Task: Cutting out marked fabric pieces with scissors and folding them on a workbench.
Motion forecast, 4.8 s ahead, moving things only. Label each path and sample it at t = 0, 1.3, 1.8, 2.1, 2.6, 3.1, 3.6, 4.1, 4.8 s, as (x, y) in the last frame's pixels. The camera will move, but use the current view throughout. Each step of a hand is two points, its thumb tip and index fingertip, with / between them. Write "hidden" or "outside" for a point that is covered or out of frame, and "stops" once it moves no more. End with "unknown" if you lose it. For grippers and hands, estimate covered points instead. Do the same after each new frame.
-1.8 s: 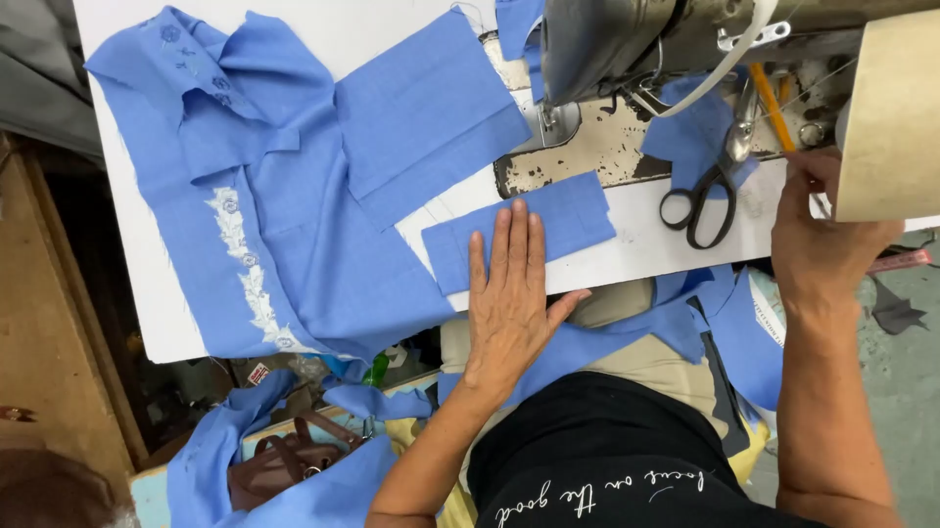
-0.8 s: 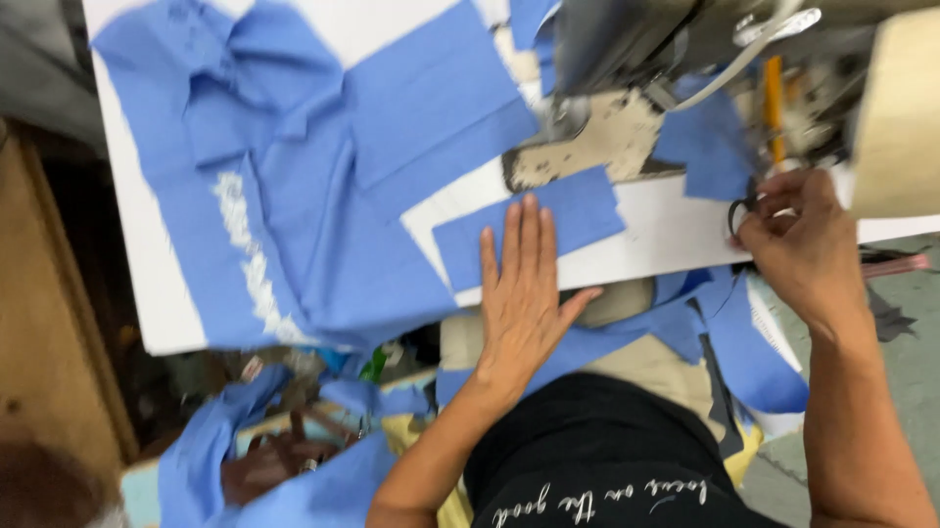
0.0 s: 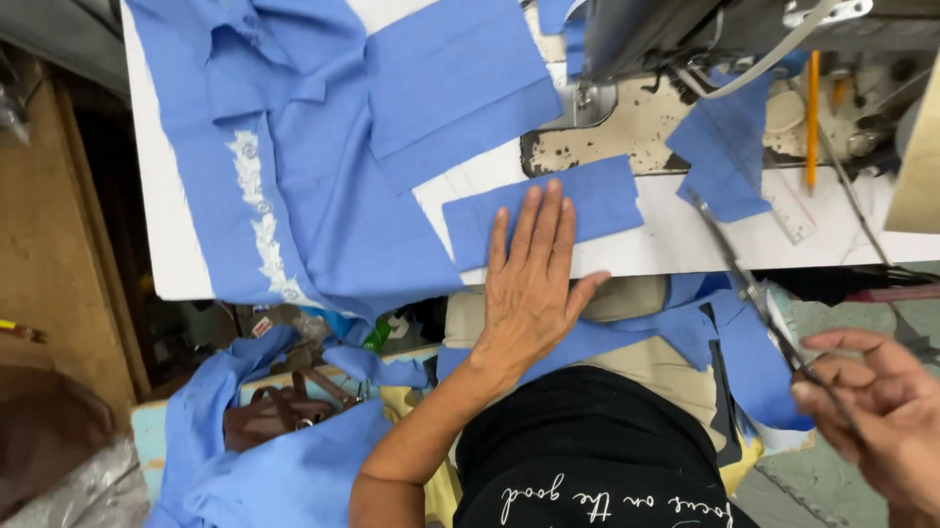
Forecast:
black-handled scissors: (764, 305) (658, 324) (653, 320) (654, 319) (655, 312) (655, 312) (652, 314) stops
left hand: (610, 272)/(571, 202) (586, 227)/(580, 202) stops
right hand: (799, 396)/(808, 344) (690, 411)/(691, 397) (677, 407)/(684, 390) (673, 406)/(675, 389) (681, 398)/(686, 388) (682, 395)/(684, 384) (678, 398)/(681, 389) (677, 401)/(683, 387) (671, 400)/(668, 386)

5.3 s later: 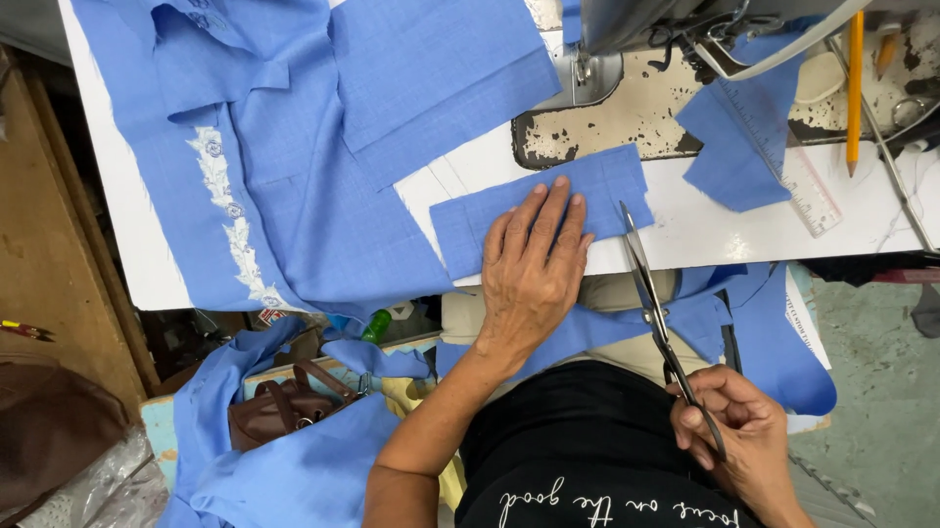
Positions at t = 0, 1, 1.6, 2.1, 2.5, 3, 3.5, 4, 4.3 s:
black-handled scissors: (656, 315) (658, 317) (661, 317) (719, 290) (690, 294) stops
folded blue fabric strip: (540, 210) (541, 213) (534, 206) (549, 222) (556, 219) (561, 224) (566, 221) stops
left hand: (588, 230)/(580, 199) (590, 231)/(580, 201) (600, 229)/(591, 203) (500, 224)/(510, 196) (524, 200)/(493, 170) (576, 191)/(568, 177) (582, 184)/(572, 181) (575, 173)/(569, 172) (582, 175)/(571, 174)
right hand: (683, 410)/(681, 392) (681, 407)/(685, 393) (691, 406)/(681, 393) (768, 412)/(752, 369) (711, 382)/(717, 367) (735, 394)/(739, 373) (738, 388)/(738, 369) (726, 393)/(720, 370) (728, 393)/(722, 370)

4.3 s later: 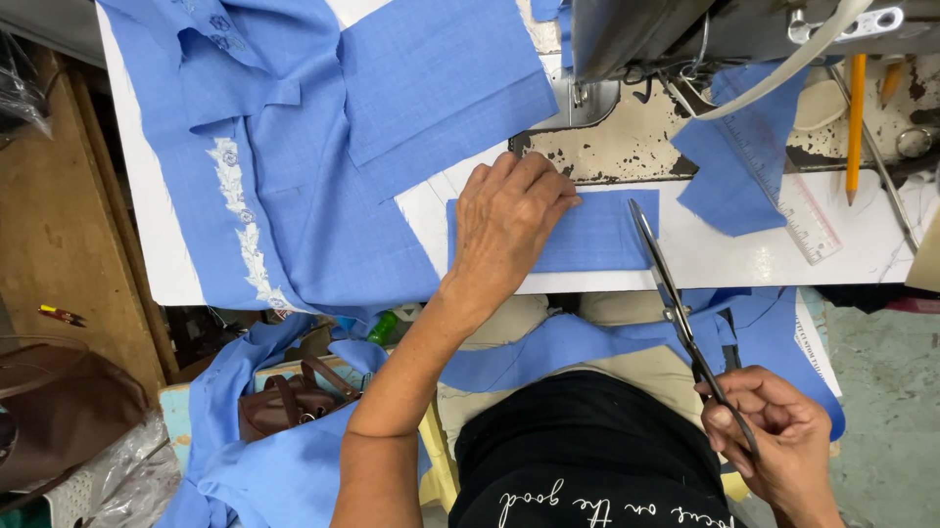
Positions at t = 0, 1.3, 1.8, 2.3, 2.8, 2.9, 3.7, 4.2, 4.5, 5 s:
black-handled scissors: (679, 314) (668, 338) (667, 338) (664, 337) (664, 336) (665, 336) (664, 326) stops
left hand: (572, 191)/(560, 190) (582, 232)/(575, 223) stops
right hand: (711, 411)/(707, 387) (692, 431)/(691, 412) (688, 435)/(691, 412) (688, 436)/(693, 412) (686, 433)/(688, 410) (687, 434)/(691, 414) (688, 418)/(691, 400) (683, 418)/(693, 397) (680, 417)/(690, 395) (687, 422)/(696, 401)

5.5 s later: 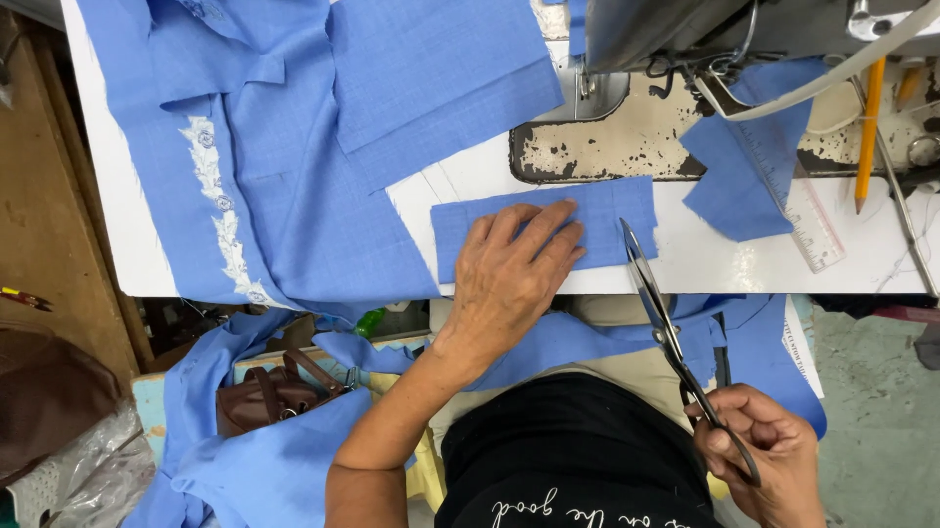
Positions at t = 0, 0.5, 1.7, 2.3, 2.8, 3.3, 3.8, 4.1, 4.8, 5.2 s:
black-handled scissors: (667, 333) (674, 328) (662, 313) (660, 318) (663, 326) (668, 327) (666, 313) (667, 315) stops
folded blue fabric strip: (542, 230) (545, 230) (542, 229) (537, 231) (527, 228) (520, 222) (516, 223) (514, 221) (514, 220) (512, 212)
left hand: (574, 239)/(574, 229) (577, 241)/(576, 229) (575, 240)/(574, 229) (571, 245)/(572, 232) (561, 248)/(568, 234) (554, 248)/(565, 232) (551, 248)/(565, 227) (551, 247)/(564, 227) (549, 253)/(563, 231) (563, 250)/(531, 247)
right hand: (711, 429)/(705, 404) (714, 420)/(712, 402) (691, 407)/(689, 386) (690, 415)/(693, 389) (696, 424)/(702, 397) (713, 422)/(713, 392) (704, 411)/(706, 381) (704, 414)/(706, 381) (715, 417)/(710, 383) (715, 417)/(710, 386)

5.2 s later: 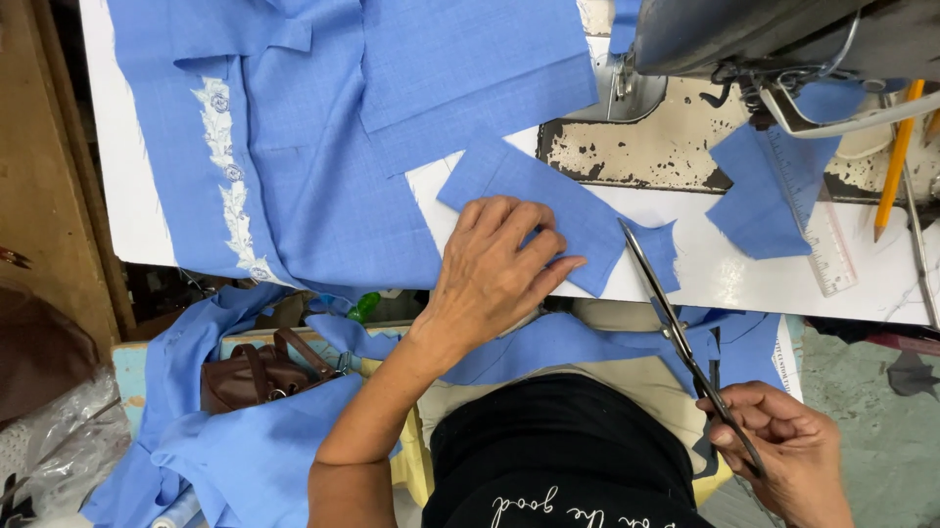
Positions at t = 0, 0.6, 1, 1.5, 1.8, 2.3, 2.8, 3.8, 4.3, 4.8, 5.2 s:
black-handled scissors: (676, 330) (675, 325) (670, 320) (664, 321) (667, 321) (665, 320) (667, 322) (659, 302) (662, 297) (649, 283) (648, 279)
left hand: (583, 253)/(550, 248) (572, 232)/(574, 203) (574, 233)/(574, 204) (571, 233)/(570, 204) (573, 234)/(572, 203) (574, 234)/(573, 203) (569, 233)/(574, 204) (571, 234)/(562, 189) (571, 236)/(562, 190) (569, 233)/(557, 186) (566, 232)/(554, 196)
right hand: (710, 430)/(707, 399) (715, 424)/(716, 393) (707, 422)/(706, 390) (701, 421)/(706, 392) (705, 420)/(706, 394) (700, 426)/(706, 395) (710, 423)/(707, 393) (718, 401)/(714, 367) (723, 395)/(723, 365) (717, 381)/(706, 352) (712, 374)/(712, 346)

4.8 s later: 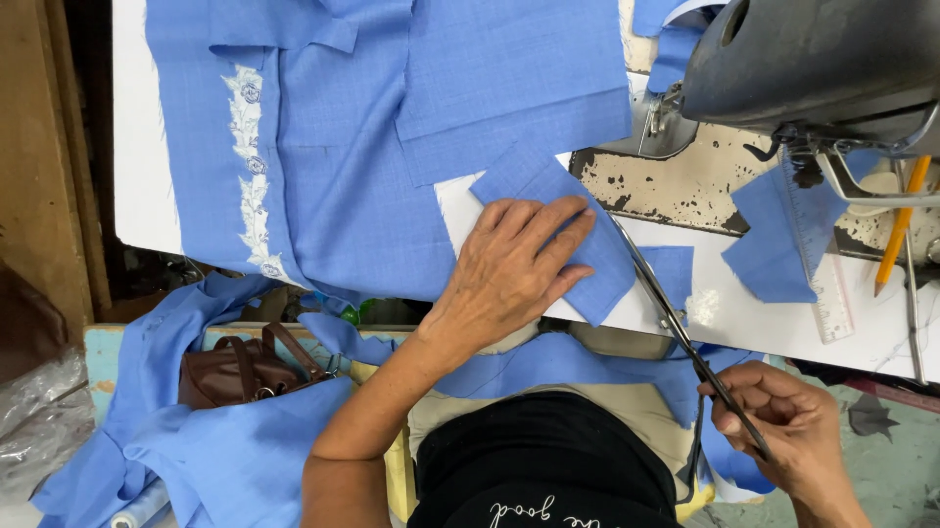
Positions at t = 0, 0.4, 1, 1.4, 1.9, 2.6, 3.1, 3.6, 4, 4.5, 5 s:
black-handled scissors: (674, 321) (667, 315) (661, 303) (658, 302) (661, 308) (907, 307) outside outside stops
folded blue fabric strip: (554, 227) (556, 229) (555, 228) (556, 231) (555, 228) (524, 214) (527, 200) (567, 198) (563, 201) (556, 199) (519, 175)
small blue fabric offcut: (670, 280) (670, 280) (670, 280) (670, 280) (670, 280) (763, 312) hidden hidden hidden hidden hidden
left hand: (594, 262)/(588, 216) (593, 261)/(586, 225) (592, 263)/(579, 233) (592, 264)/(580, 232) (592, 266)/(579, 237) (719, 404)/(756, 303) (590, 312)/(621, 296) (652, 283)/(644, 236) (643, 282)/(642, 238) (624, 272)/(632, 238) (525, 191)/(534, 169)
right hand: (718, 419)/(707, 388) (710, 410)/(710, 382) (701, 404)/(707, 370) (701, 402)/(702, 367) (701, 393)/(695, 364) (800, 345)/(849, 331) (804, 280)/(855, 319) outside/(917, 423) outside outside unknown

